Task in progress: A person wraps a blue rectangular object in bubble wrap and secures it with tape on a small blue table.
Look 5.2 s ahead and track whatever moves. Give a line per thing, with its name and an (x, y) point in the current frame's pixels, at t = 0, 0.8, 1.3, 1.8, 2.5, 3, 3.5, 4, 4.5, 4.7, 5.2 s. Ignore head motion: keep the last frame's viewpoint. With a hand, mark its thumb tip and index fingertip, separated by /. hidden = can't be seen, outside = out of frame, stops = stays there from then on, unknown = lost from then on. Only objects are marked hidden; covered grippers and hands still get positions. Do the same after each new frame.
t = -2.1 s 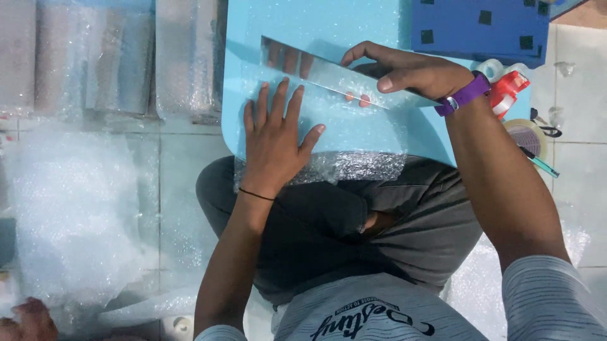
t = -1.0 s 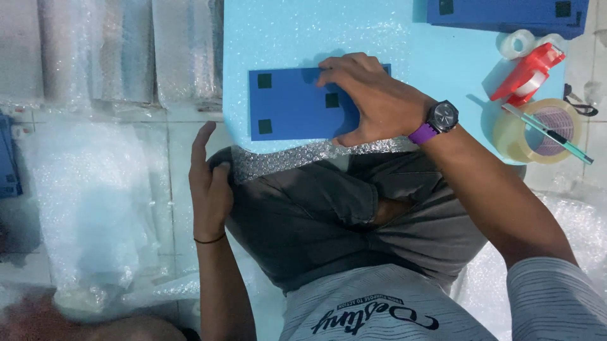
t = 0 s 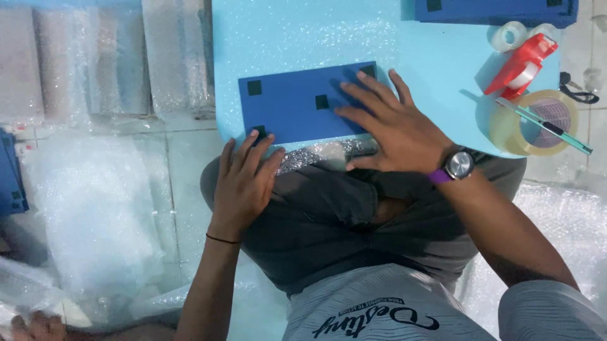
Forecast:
blue-backed rectangular mirror: (310, 104) (321, 100) (326, 97) (322, 95) (321, 95) (317, 102) stops
clear bubble wrap sheet: (308, 76) (318, 68) (320, 65) (318, 55) (321, 48) (313, 67) stops
red tape dispenser: (521, 66) (521, 66) (521, 66) (521, 66) (521, 66) (521, 66) (502, 90) stops
piece of clear tape: hidden hidden hidden hidden hidden hidden hidden hidden hidden (521, 85) (509, 91)
left hand: (276, 170)/(281, 149) (269, 126)/(263, 106) (324, 163)/(321, 130) (337, 161)/(339, 124) (342, 152)/(332, 115) (419, 149)/(405, 86) (516, 109)/(499, 68) (490, 101)/(504, 74) (477, 103)/(505, 71) (479, 100)/(508, 70) (475, 98)/(512, 76)
right hand: (348, 168)/(339, 108) (382, 124)/(388, 121) (391, 114)/(395, 111) (414, 122)/(406, 116) (591, 170)/(598, 159) (577, 69)/(570, 54) (525, 91)/(511, 83) (513, 80)/(512, 80) (531, 83)/(533, 80) (537, 86)/(539, 83) (520, 93)/(520, 93)

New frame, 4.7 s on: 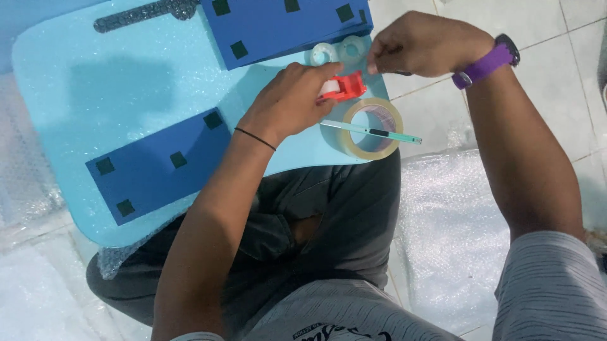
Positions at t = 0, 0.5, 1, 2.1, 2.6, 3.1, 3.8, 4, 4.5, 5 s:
clear bubble wrap sheet: (147, 125) (147, 125) (147, 125) (147, 125) (147, 125) (147, 125) (147, 125) (147, 125) (161, 143) (167, 141)
red tape dispenser: (339, 89) (329, 87) (335, 85) (331, 85) (281, 114) stops
piece of clear tape: (361, 70) (355, 79) (356, 82) hidden (279, 215) (230, 240) (224, 234) (239, 224) (213, 225) (165, 180)
left hand: (324, 102)/(336, 65) (318, 103)/(337, 72) (319, 104)/(333, 79) (317, 104)/(331, 67) (280, 241)/(263, 210) (224, 247)/(222, 238) (215, 246)/(206, 239) (220, 254)/(208, 243) (160, 195)/(154, 192) (146, 180)/(133, 183)
right hand: (373, 69)/(377, 62) (362, 79)/(367, 76) (365, 81)/(364, 79) (385, 69)/(383, 65) (301, 216)/(289, 205) (238, 240)/(236, 223) (237, 230)/(240, 227) (249, 219)/(249, 219) (218, 219)/(219, 213) (184, 177)/(186, 168)

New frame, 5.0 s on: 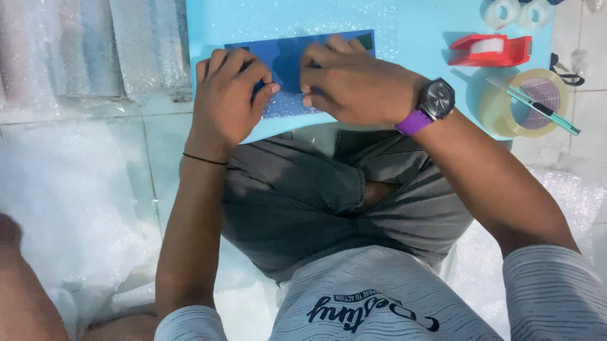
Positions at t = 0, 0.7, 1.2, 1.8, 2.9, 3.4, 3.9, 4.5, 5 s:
blue-backed rectangular mirror: (302, 76) (301, 73) (303, 86) (306, 81) (303, 89) (309, 63) (310, 74) (307, 94) (309, 92)
clear bubble wrap sheet: (300, 59) (301, 58) (302, 62) (303, 58) (303, 61) (307, 50) (307, 58) (303, 75) (306, 74)
left hand: (274, 87)/(265, 83) (271, 83)/(261, 79) (273, 121)/(282, 101) (274, 136)/(285, 108) (239, 110)/(233, 93) (210, 41)/(215, 41) (217, 48)/(209, 57) (219, 78)/(208, 77) (217, 74)/(205, 69)
right hand: (312, 98)/(314, 91) (305, 91)/(311, 76) (313, 136)/(303, 114) (321, 130)/(297, 103) (385, 85)/(377, 72) (402, 19)/(399, 37) (400, 28)/(411, 52) (390, 45)/(401, 60) (393, 47)/(406, 57)

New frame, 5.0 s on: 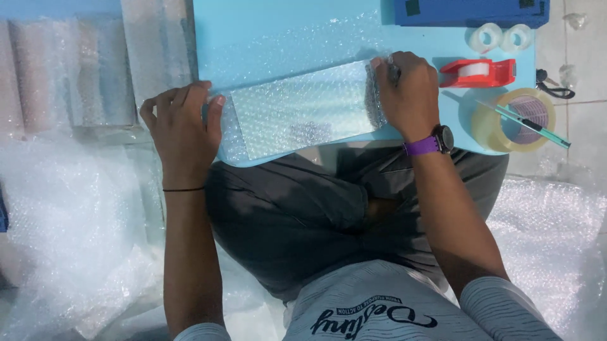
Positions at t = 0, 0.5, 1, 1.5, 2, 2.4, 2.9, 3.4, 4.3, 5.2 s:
blue-backed rectangular mirror: (303, 109) (304, 109) (306, 107) (310, 105) (306, 142) (301, 121) (287, 81) (293, 76) (308, 108) (310, 102)
clear bubble wrap sheet: (301, 93) (301, 93) (303, 91) (307, 92) (296, 125) (302, 114) (287, 81) (296, 75) (308, 105) (310, 99)
left hand: (220, 97)/(208, 93) (229, 92)/(213, 66) (235, 93)/(234, 63) (268, 98)/(269, 62) (263, 132)/(254, 107) (250, 169)/(253, 126) (215, 103)/(205, 80) (290, 91)/(271, 63) (298, 163)/(297, 125) (262, 100)/(262, 76)
right hand: (378, 64)/(391, 73) (383, 70)/(393, 54) (298, 116)/(308, 75) (306, 149)/(300, 102) (334, 164)/(309, 144) (329, 111)/(327, 98) (302, 50)/(292, 30) (291, 82)/(285, 47) (337, 159)/(327, 119) (333, 51)/(326, 45)

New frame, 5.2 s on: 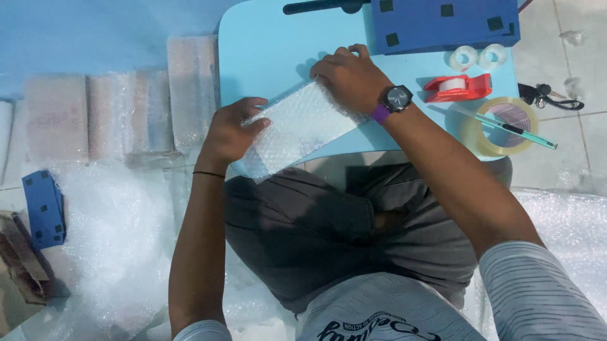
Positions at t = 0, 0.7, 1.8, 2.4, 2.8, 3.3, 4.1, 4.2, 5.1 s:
blue-backed rectangular mirror: (303, 123) (310, 120) (301, 134) (301, 134) (301, 134) (301, 134) (285, 133) stops
clear bubble wrap sheet: (303, 121) (310, 118) (301, 134) (301, 134) (301, 134) (301, 134) (284, 132) stops
red tape dispenser: (457, 88) (457, 88) (439, 103) (439, 102) (441, 102) (440, 101) (410, 96) stops
piece of clear tape: hidden hidden hidden (465, 93) (459, 95) (471, 92) (338, 144) (321, 145) (290, 146)
left hand: (264, 125)/(264, 106) (309, 167)/(290, 126) (429, 116)/(446, 77) (419, 112)/(449, 89) (420, 111)/(447, 89) (417, 111)/(445, 90) (296, 175)/(271, 138) (295, 173)/(273, 140) (298, 175)/(279, 147)
right hand: (324, 81)/(318, 77) (323, 138)/(321, 116) (464, 93)/(461, 94) (477, 93)/(488, 94) (474, 92)/(478, 91) (483, 94)/(485, 92) (349, 151)/(347, 147) (330, 147)/(329, 147) (297, 140)/(298, 148)

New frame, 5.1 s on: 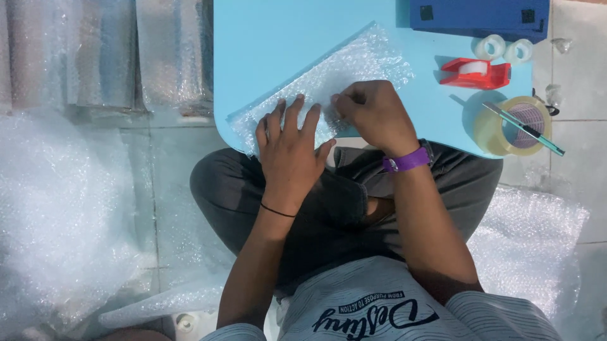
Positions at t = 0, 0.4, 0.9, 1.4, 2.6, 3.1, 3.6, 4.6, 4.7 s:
blue-backed rectangular mirror: (322, 95) (324, 94) (325, 95) (323, 91) (333, 128) (326, 81) (320, 84) stops
clear bubble wrap sheet: (322, 93) (324, 92) (325, 93) (323, 89) (333, 126) (325, 81) (319, 84) stops
piece of clear tape: (331, 106) (339, 117) (338, 119) hidden hidden hidden hidden hidden hidden
left hand: (330, 141)/(318, 106) (333, 138)/(327, 99) (332, 139)/(330, 99) (330, 137)/(334, 101) (335, 183)/(329, 168) (328, 167)/(298, 138) (317, 179)/(324, 156) (317, 174)/(330, 167) (317, 175)/(329, 166)
right hand: (343, 101)/(338, 110) (350, 112)/(344, 114) (342, 119)/(357, 103) (344, 118)/(355, 111) (375, 162)/(362, 138) (374, 164)/(380, 133) (361, 168)/(361, 135) (357, 160)/(354, 156) (358, 158)/(353, 153)

